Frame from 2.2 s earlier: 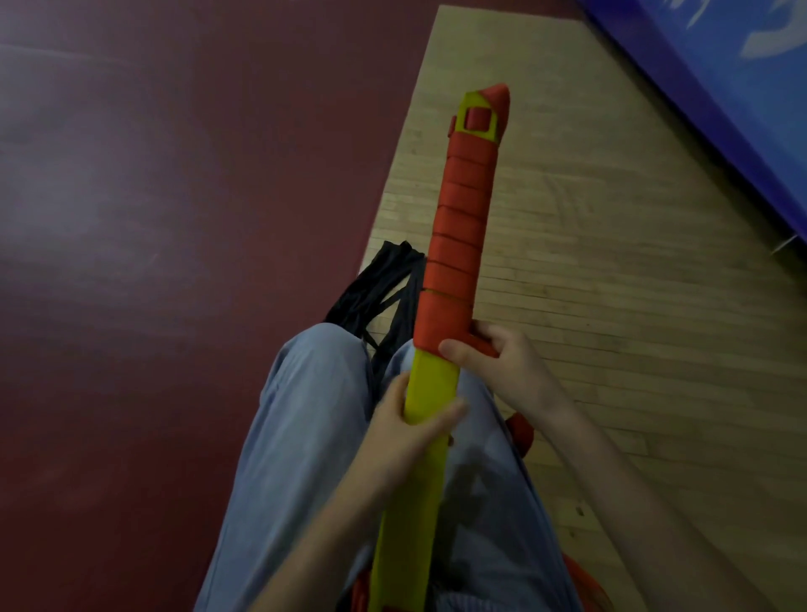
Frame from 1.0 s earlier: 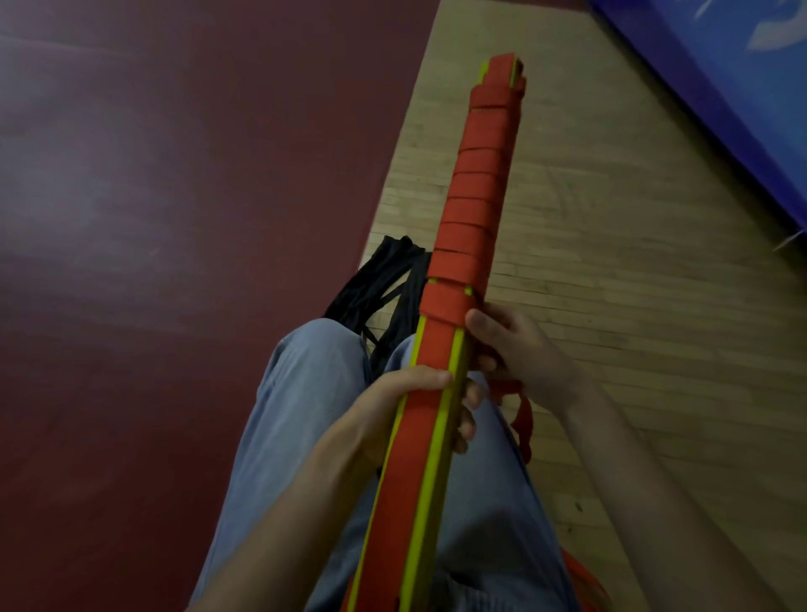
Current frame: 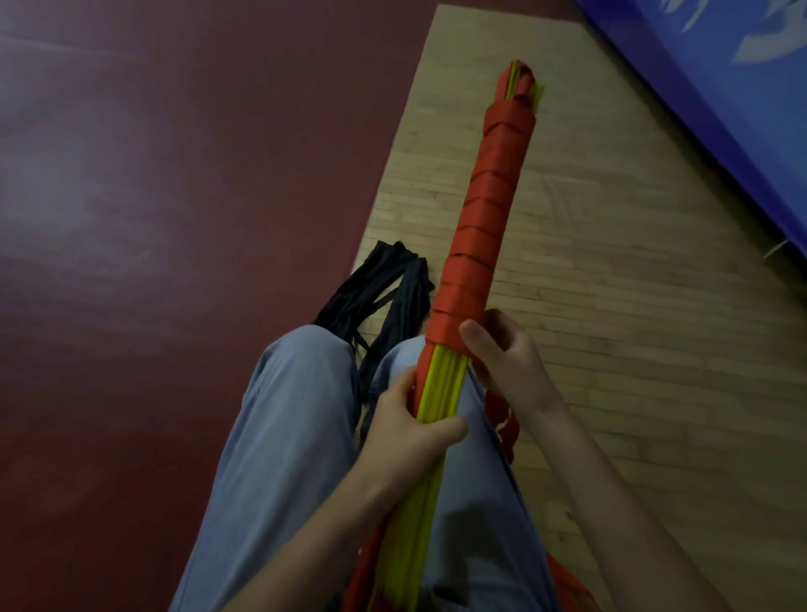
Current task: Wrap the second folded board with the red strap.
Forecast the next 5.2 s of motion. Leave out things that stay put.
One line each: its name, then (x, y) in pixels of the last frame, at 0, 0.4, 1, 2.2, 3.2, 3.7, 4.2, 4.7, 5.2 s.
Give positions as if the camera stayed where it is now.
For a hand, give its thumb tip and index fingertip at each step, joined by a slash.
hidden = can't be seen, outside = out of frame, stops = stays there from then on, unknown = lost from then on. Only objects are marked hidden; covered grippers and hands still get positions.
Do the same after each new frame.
yellow folded slat board: (451, 333) (454, 342) (441, 331) (444, 311) (430, 335) (415, 244) (412, 226) (416, 224) (428, 230)
red strap: (483, 225) (487, 229) (465, 229) (468, 219) (431, 229) (441, 140) (432, 123) (429, 120) (460, 124)
left hand: (465, 425)/(453, 386) (465, 430)/(495, 404) (451, 410)/(438, 347) (465, 400)/(451, 368) (470, 380)/(434, 322) (443, 308)/(429, 248) (444, 269)/(427, 199) (442, 280)/(427, 207) (448, 298)/(438, 223)
right hand: (445, 318)/(464, 340) (460, 348)/(439, 353) (440, 327)/(478, 371) (422, 340)/(426, 319) (416, 309)/(432, 332) (478, 271)/(495, 305) (499, 381)/(488, 378) (584, 321)/(581, 291) (458, 348)/(461, 358)

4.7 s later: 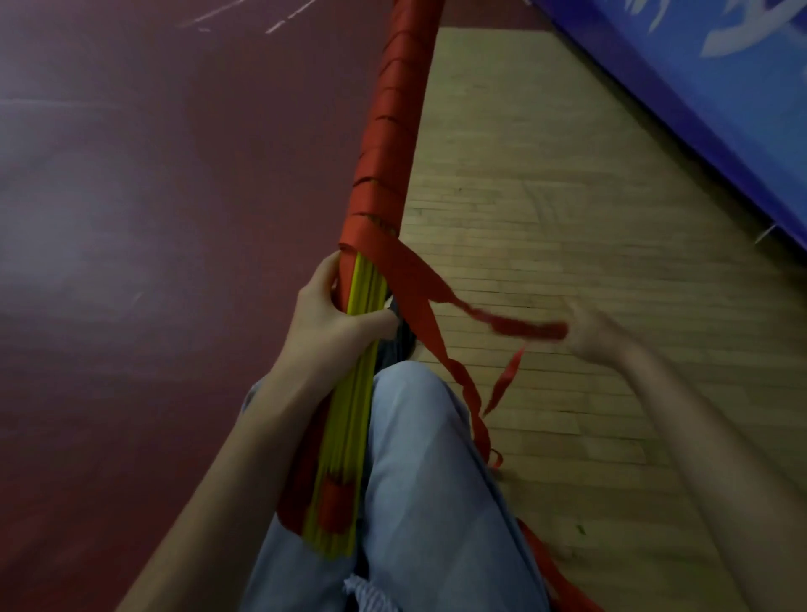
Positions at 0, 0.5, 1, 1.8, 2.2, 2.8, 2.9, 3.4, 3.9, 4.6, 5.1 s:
yellow folded slat board: (366, 265) (378, 269) (395, 335) (385, 329) (397, 341) (407, 345) (407, 357) (436, 352) (422, 349) (395, 376) (399, 374)
red strap: (388, 151) (413, 156) (425, 217) (420, 206) (425, 227) (430, 226) (435, 237) (482, 246) (452, 246) (395, 269) (393, 275)
left hand: (397, 317)/(375, 247) (406, 334)/(387, 262) (419, 382)/(413, 331) (409, 385)/(400, 326) (419, 408)/(409, 340) (424, 447)/(445, 394) (418, 456)/(446, 411) (449, 448)/(418, 384) (407, 488)/(437, 441) (409, 469)/(415, 433) (436, 466)/(420, 434)
right hand: (561, 336)/(557, 304) (434, 376)/(440, 385) (599, 272)/(592, 281) (430, 386)/(425, 381) (431, 292)/(417, 300) (398, 357)/(411, 336) (406, 366)/(403, 352) (418, 362)/(429, 345) (402, 391)/(372, 378) (390, 384)/(384, 371) (398, 384)/(396, 359)

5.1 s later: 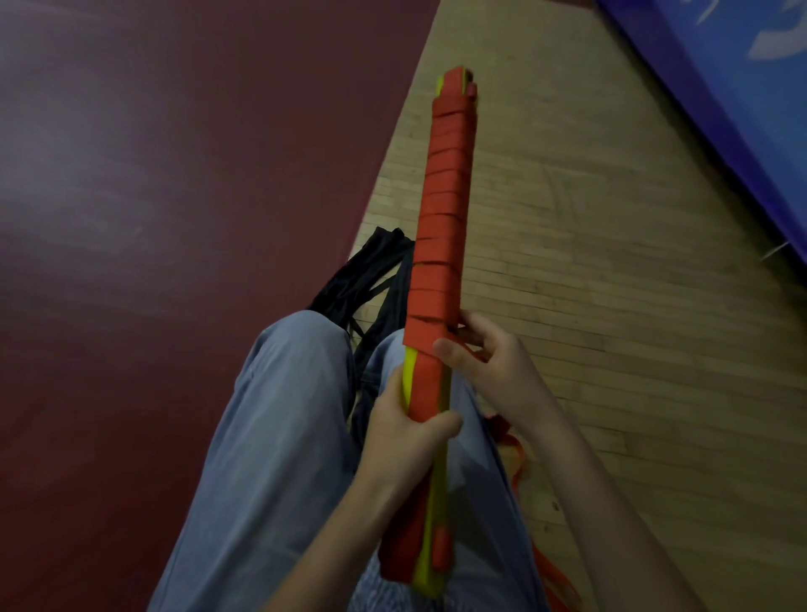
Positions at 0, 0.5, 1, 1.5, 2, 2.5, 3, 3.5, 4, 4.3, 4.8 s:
yellow folded slat board: (431, 328) (489, 302) (470, 285) (483, 315) (480, 298) (509, 313) (477, 339) (509, 275) (430, 334) (405, 319) (424, 337)
red strap: (443, 225) (527, 215) (492, 196) (516, 214) (509, 216) (549, 236) (503, 242) (544, 212) (437, 260) (403, 252) (432, 276)
left hand: (457, 422)/(442, 391) (488, 421)/(449, 350) (477, 404)/(461, 380) (508, 423)/(495, 394) (496, 417)/(478, 378) (503, 446)/(479, 390) (493, 450)/(489, 410) (473, 421)/(446, 369) (474, 296)/(446, 287) (438, 306)/(428, 279) (439, 372)/(460, 322)
right hand: (434, 337)/(431, 313) (446, 339)/(458, 320) (478, 330)/(490, 346) (478, 320)/(480, 334) (466, 352)/(473, 315) (461, 369)/(468, 351) (479, 367)/(442, 347) (453, 359)/(467, 331) (399, 395)/(416, 352) (400, 424)/(399, 372) (423, 473)/(487, 486)

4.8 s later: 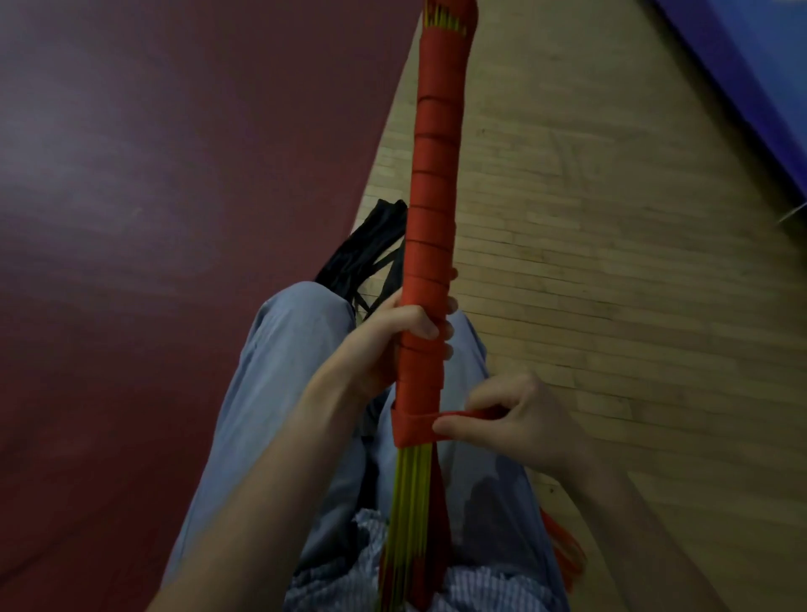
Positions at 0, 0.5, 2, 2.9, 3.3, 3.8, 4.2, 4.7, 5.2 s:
yellow folded slat board: (425, 300) (415, 313) (359, 337) (378, 351) (372, 381) (319, 342) (324, 329) (324, 289) (339, 269)
red strap: (431, 237) (417, 254) (326, 268) (359, 285) (339, 316) (292, 290) (303, 272) (303, 240) (323, 233)
left hand: (440, 334)/(462, 285) (441, 336)/(461, 296) (395, 318)/(378, 291) (405, 365)/(416, 312) (405, 344)/(381, 329) (349, 354)/(356, 312) (352, 332)/(356, 297) (365, 308)/(359, 282) (384, 302)/(377, 269)
right hand: (426, 434)/(490, 445) (407, 430)/(407, 415) (381, 422)/(378, 378) (402, 454)/(374, 423) (363, 456)/(367, 406) (418, 478)/(408, 474) (481, 436)/(464, 420) (563, 441)/(554, 446) (618, 279)/(598, 271)

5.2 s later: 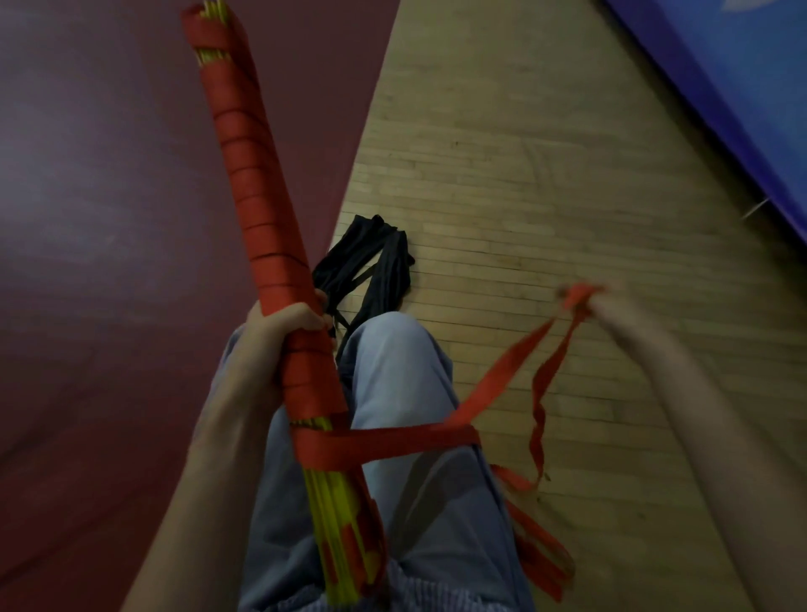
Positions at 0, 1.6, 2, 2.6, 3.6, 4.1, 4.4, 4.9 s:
yellow folded slat board: (288, 300) (317, 334) (325, 336) (356, 307) (337, 333) (356, 338) (367, 341) (382, 346)
red strap: (279, 262) (300, 286) (311, 290) (333, 255) (322, 284) (346, 291) (358, 296) (378, 302)
left hand: (333, 332)/(330, 297) (349, 347)/(353, 309) (348, 358)/(357, 303) (360, 294)/(393, 233) (344, 325)/(361, 276) unknown
right hand: (576, 289)/(557, 282) (405, 426)/(401, 429) (397, 456)/(402, 462) (420, 430)/(366, 453) (429, 407)/(474, 439) unknown

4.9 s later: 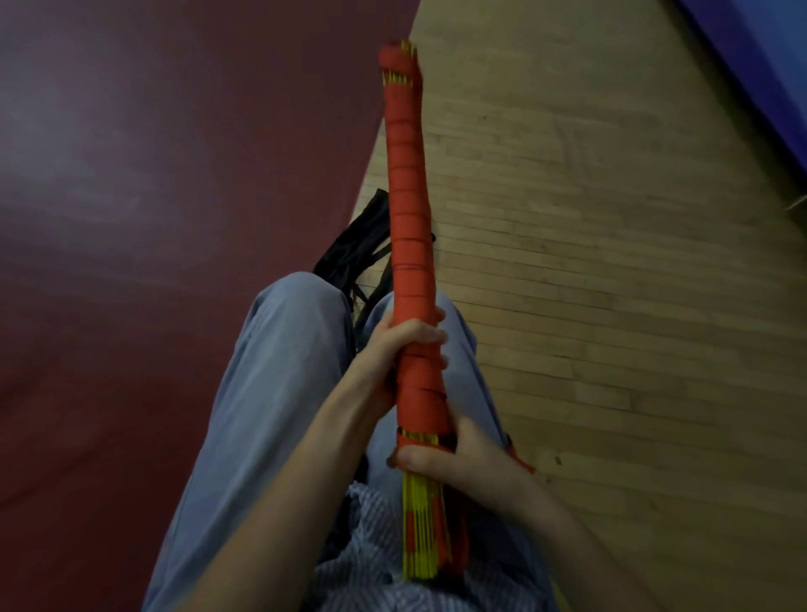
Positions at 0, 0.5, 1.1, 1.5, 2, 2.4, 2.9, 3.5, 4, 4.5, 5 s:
yellow folded slat board: (415, 310) (392, 290) (401, 277) (380, 329) (393, 251) (404, 249) (384, 251) (337, 282) (274, 268) (269, 341) (257, 322)
red strap: (412, 265) (386, 265) (398, 248) (374, 291) (387, 225) (398, 224) (378, 232) (332, 269) (270, 262) (264, 334) (254, 319)
left hand: (452, 339)/(446, 306) (435, 327)/(427, 298) (431, 342)/(448, 290) (427, 336)/(408, 303) (445, 284)/(422, 263) (431, 285)/(447, 261) (444, 302)/(425, 272) (388, 318)/(362, 295) (368, 347)/(343, 317) (303, 391)/(328, 337) (304, 399)/(321, 325)
right hand: (390, 455)/(395, 406) (410, 442)/(445, 412) (408, 449)/(395, 405) (392, 454)/(384, 398) (393, 401)/(402, 351) (448, 418)/(394, 384) (433, 419)/(414, 368) (365, 455)/(370, 393) (328, 438)/(350, 406) (340, 446)/(332, 432) (343, 441)/(343, 422)

